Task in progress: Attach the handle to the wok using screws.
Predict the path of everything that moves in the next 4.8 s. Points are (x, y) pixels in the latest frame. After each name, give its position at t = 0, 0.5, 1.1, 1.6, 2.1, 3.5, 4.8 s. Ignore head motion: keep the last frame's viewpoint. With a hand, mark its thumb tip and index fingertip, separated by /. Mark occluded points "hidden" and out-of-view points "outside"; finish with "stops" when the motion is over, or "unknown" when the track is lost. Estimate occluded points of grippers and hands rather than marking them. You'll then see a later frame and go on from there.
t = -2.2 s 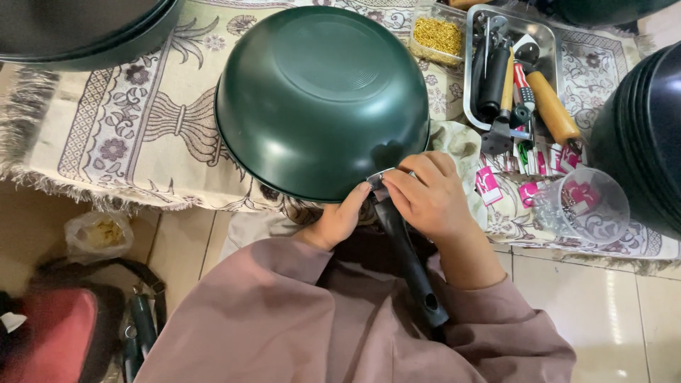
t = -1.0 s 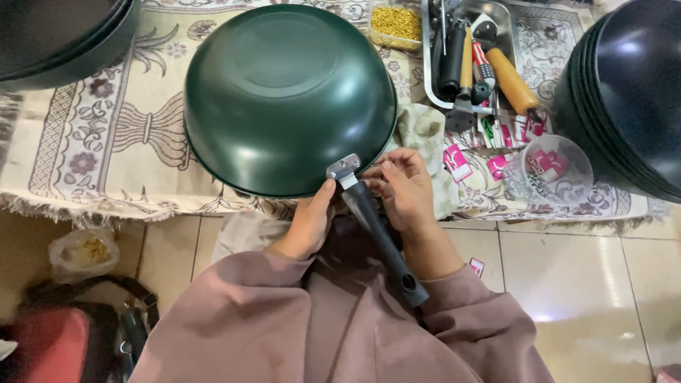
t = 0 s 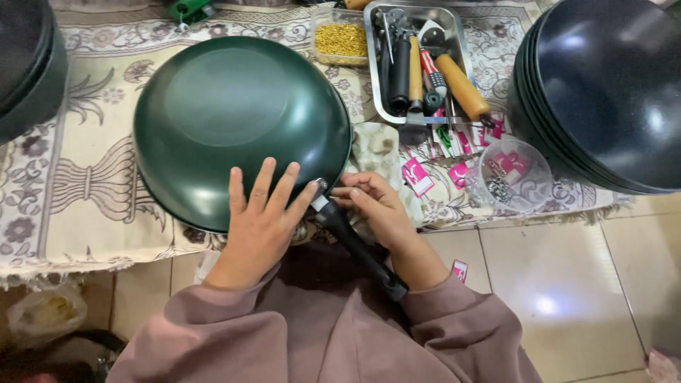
dark green wok: (242, 133) (242, 116) (251, 108) (255, 104) (255, 103) (244, 108) (242, 111)
black wok handle with metal bracket: (359, 245) (356, 230) stops
left hand: (297, 197)/(314, 184) (298, 190)/(316, 173) (298, 183)/(317, 169) (302, 182)/(312, 170) (302, 183)/(308, 170) (286, 183)/(305, 170) (293, 187)/(308, 172)
right hand: (355, 190)/(351, 182) (502, 170)/(498, 162) (512, 173)/(482, 154) (511, 171)/(484, 162) (486, 180)/(480, 166) (505, 168)/(491, 169) (502, 165)/(490, 166)

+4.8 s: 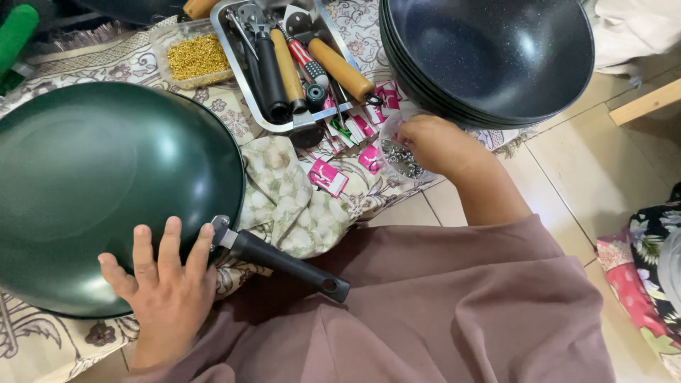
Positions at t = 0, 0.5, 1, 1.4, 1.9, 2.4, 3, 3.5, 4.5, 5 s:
dark green wok: (101, 198) (105, 196) (105, 195) (94, 205) (101, 208) (87, 218) (84, 209) (116, 210) (137, 205) (129, 217)
black wok handle with metal bracket: (284, 264) (284, 264) (284, 264) (284, 264) (284, 264) (283, 274) (268, 292) (289, 304) (302, 309) (296, 317)
left hand: (200, 249)/(210, 229) (206, 249)/(212, 228) (201, 249)/(210, 228) (206, 257)/(209, 231) (195, 247)/(208, 229) (170, 258)/(184, 235) (192, 266)/(224, 245) (218, 245)/(244, 253) (244, 237)/(250, 223) (210, 257)/(251, 248)
right hand: (411, 143)/(401, 147) (407, 154)/(394, 150) (411, 144)/(402, 146) (403, 146)/(398, 143) (343, 240)/(336, 228) (322, 298)/(289, 257) (300, 325)/(279, 289) (282, 279)/(264, 264) (231, 251)/(237, 253) (219, 256)/(229, 256)

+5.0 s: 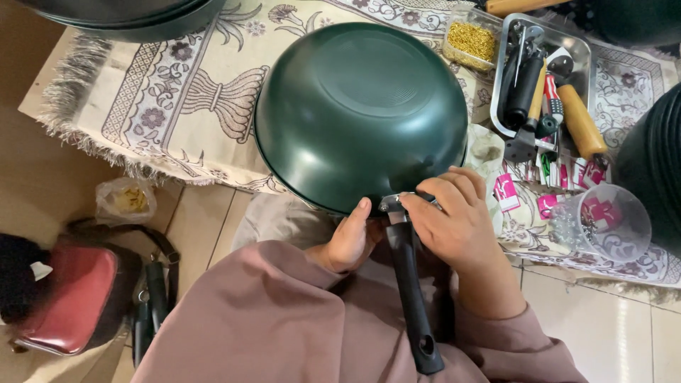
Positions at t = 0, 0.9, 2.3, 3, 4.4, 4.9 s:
dark green wok: (362, 118) (366, 115) (374, 111) (372, 104) (377, 107) (379, 103)
black wok handle with metal bracket: (411, 287) (417, 283) (425, 286) (417, 275) (408, 264) (406, 259)
left hand: (379, 190)/(409, 207) (395, 196)/(404, 206) (380, 190)/(390, 217) (373, 186)/(401, 209) (366, 235)/(369, 220) (397, 183)/(412, 168)
right hand: (404, 195)/(407, 200) (407, 197)/(411, 199) (405, 197)/(409, 201) (399, 195)/(405, 196) (437, 205)/(438, 200) (433, 204)/(430, 195)

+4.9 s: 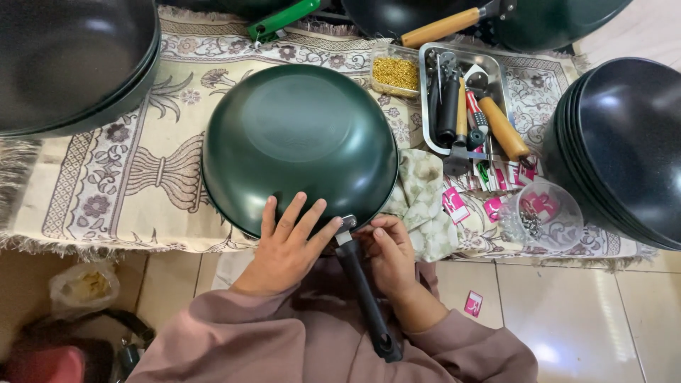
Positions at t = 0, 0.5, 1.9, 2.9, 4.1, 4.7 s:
left hand: (328, 230)/(339, 213) (326, 225)/(341, 216) (317, 226)/(342, 218) (325, 216)/(345, 209) stops
right hand: (379, 233)/(375, 225) (368, 238)/(365, 228) (363, 240)/(362, 237) (357, 221)/(362, 213) (361, 227)/(363, 226) (356, 233)/(358, 229)

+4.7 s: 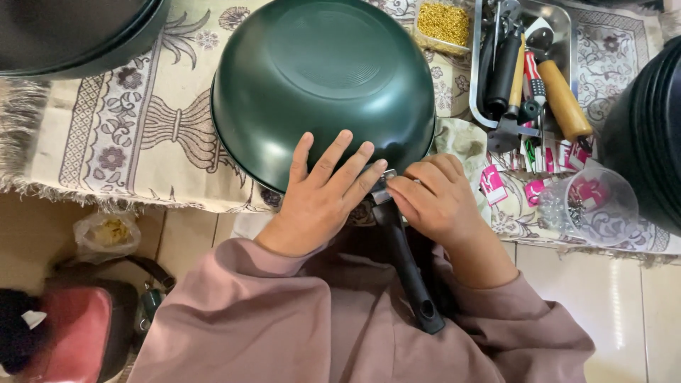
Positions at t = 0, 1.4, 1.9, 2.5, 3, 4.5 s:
black wok handle with metal bracket: (405, 259) (415, 284) (410, 264) (410, 278) (408, 256) (413, 254)
small metal wrench: hidden hidden hidden (386, 174) (404, 191) (415, 190)
left hand: (360, 171)/(387, 161) (363, 177)/(392, 160) (360, 171)/(390, 154) (359, 165)/(387, 145) (363, 170)/(387, 151) (367, 171)/(396, 160)
right hand: (393, 188)/(394, 184) (371, 192)/(375, 189) (380, 185)/(386, 182) (376, 187)/(378, 186) (389, 178)/(395, 174) (400, 176)/(405, 177)

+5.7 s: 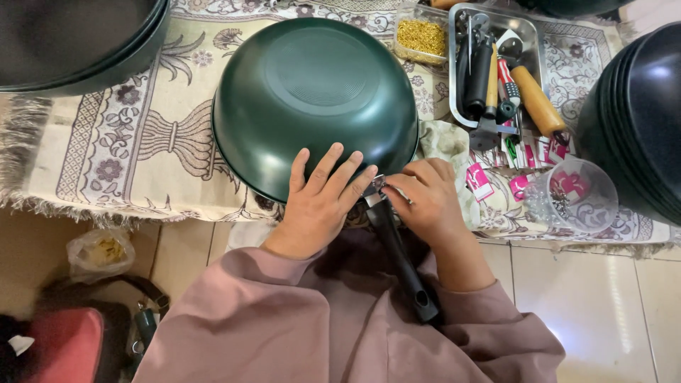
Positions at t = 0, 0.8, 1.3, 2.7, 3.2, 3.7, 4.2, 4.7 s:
dark green wok: (315, 112) (316, 108) (315, 110) (311, 122) (304, 126) (295, 128) (295, 126) (289, 130)
black wok handle with metal bracket: (401, 255) (398, 255) (398, 256) (406, 226) (402, 223) stops
left hand: (350, 180)/(378, 167) (349, 178)/(379, 169) (346, 174)/(373, 165) (358, 173)/(387, 171) (353, 177)/(380, 175) (348, 182)/(377, 172) (329, 216)/(339, 193) (306, 209)/(326, 195)
right hand: (387, 181)/(388, 180) (383, 178)/(392, 190) (386, 210)/(393, 197) (417, 261)/(418, 218) (417, 259)/(415, 215) (425, 248)/(419, 209) (426, 242)/(418, 208) (417, 249)/(418, 212)

